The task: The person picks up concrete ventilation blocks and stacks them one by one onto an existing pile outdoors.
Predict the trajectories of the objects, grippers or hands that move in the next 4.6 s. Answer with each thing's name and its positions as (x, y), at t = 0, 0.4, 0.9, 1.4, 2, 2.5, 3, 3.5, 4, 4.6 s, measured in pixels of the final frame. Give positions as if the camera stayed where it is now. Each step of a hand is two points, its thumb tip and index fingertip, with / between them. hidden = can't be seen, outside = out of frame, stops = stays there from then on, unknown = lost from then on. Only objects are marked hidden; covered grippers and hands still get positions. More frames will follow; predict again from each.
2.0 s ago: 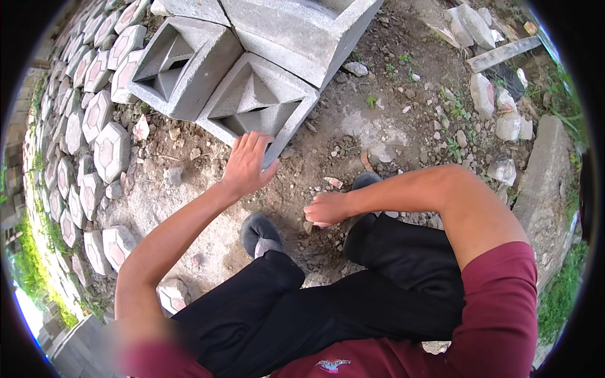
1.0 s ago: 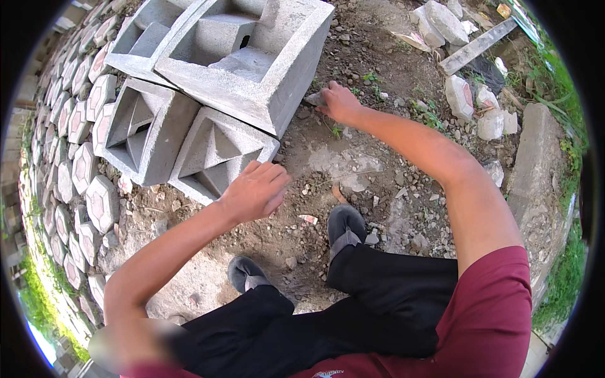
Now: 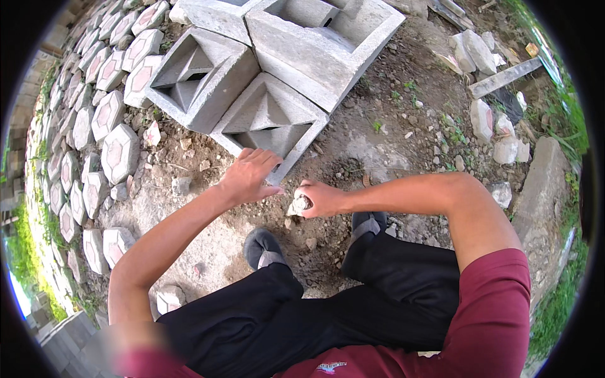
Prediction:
grey stone fragment: (301, 203) (306, 163) (304, 166) (298, 176) (294, 177) (298, 169) (304, 168) (306, 167) (300, 166) (309, 177)
right hand: (302, 213)/(299, 196) (303, 172)/(314, 158) (299, 174)/(313, 162) (297, 186)/(307, 173) (292, 185)/(303, 172) (298, 176)/(302, 163) (295, 173)/(302, 170) (301, 177)/(309, 169) (292, 175)/(299, 159) (326, 187)/(322, 175)

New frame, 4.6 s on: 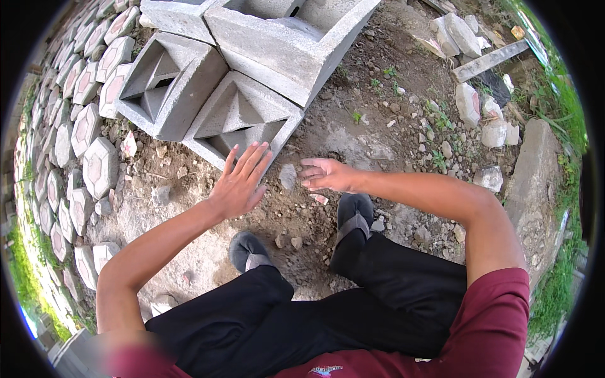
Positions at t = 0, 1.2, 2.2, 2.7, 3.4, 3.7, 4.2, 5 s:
small brownish stone: hidden hidden (432, 104) (441, 122) (293, 185) (290, 182) (283, 175) (276, 173)
left hand: (264, 187)/(268, 152) (385, 150)/(382, 145) (363, 133)/(362, 130) (371, 144)/(371, 141) (256, 164)/(260, 158) (234, 198)/(234, 191) (254, 194)/(248, 191) (257, 189)/(253, 192)
right hand: (307, 184)/(303, 171) (419, 150)/(426, 140) (430, 112)/(434, 106) (439, 122)/(440, 123) (292, 201)/(296, 187) (289, 190)/(290, 165) (278, 173)/(281, 178) (267, 179)/(271, 175)

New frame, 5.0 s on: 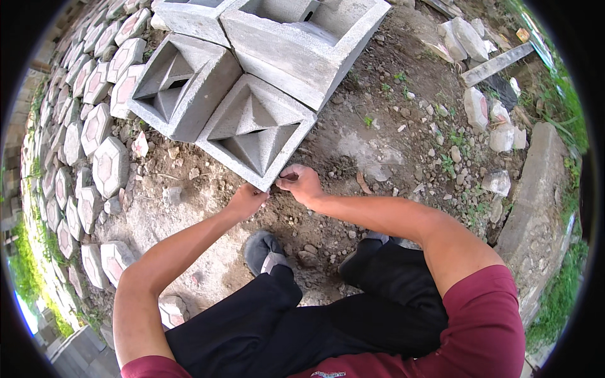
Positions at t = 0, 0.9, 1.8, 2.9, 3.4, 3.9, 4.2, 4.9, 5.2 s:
left hand: (269, 193)/(265, 195) (271, 188)/(272, 184) (268, 194)/(259, 185) (254, 171)/(249, 188) (223, 153)/(239, 157) (223, 154)/(234, 164) (250, 203)/(250, 200) (266, 170)/(261, 130) (267, 171)/(268, 137)
right hand: (280, 182)/(283, 179) (282, 184)/(282, 181) (280, 182)/(279, 178) (291, 149)/(297, 164) (298, 136)/(298, 143) (317, 126)/(312, 136) (339, 211)/(340, 202) (291, 163)/(275, 139) (299, 170)/(281, 151)

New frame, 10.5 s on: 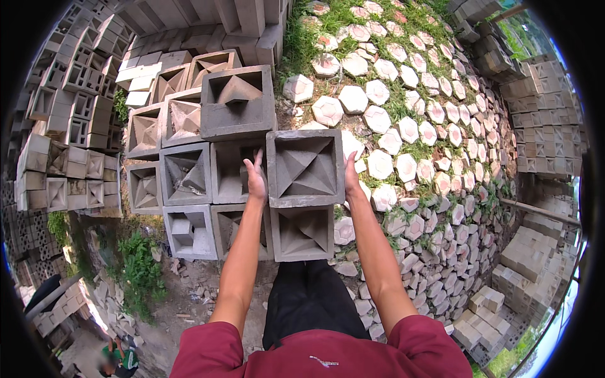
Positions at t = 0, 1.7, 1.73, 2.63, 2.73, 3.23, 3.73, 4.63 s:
dark grey star-pattern ventilation block: (305, 167) (353, 350) (351, 355) outside outside outside outside (333, 377)
left hand: (245, 159)/(267, 148) (377, 314)/(371, 312) (377, 323)/(371, 320) outside outside outside outside (345, 367)/(340, 366)
right hand: (357, 152)/(338, 152) (359, 376)/(362, 358) outside/(358, 362) outside outside outside outside outside

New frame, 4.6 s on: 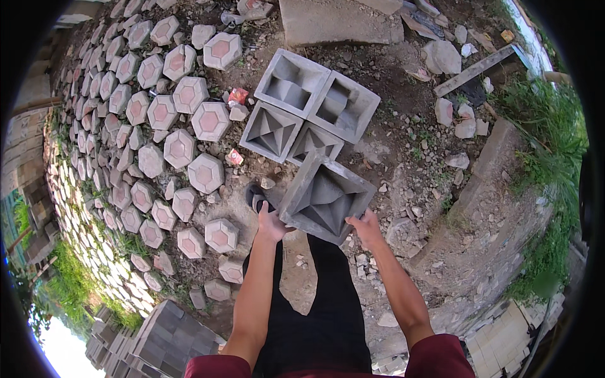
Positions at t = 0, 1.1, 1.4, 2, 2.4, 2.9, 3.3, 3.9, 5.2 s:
dark grey star-pattern ventilation block: (327, 198) (319, 153) (318, 151) (322, 163) (322, 163) (322, 163) (322, 163) hidden hidden
left hand: (267, 198)/(283, 199) (285, 159)/(294, 152) (285, 163)/(295, 160) (290, 233)/(322, 223) (341, 330)/(355, 317) outside/(390, 373) outside outside outside
right hand: (348, 219)/(350, 210) (333, 168)/(336, 162) (331, 164)/(339, 157) (387, 271)/(388, 254) (411, 370)/(406, 356) outside outside outside outside

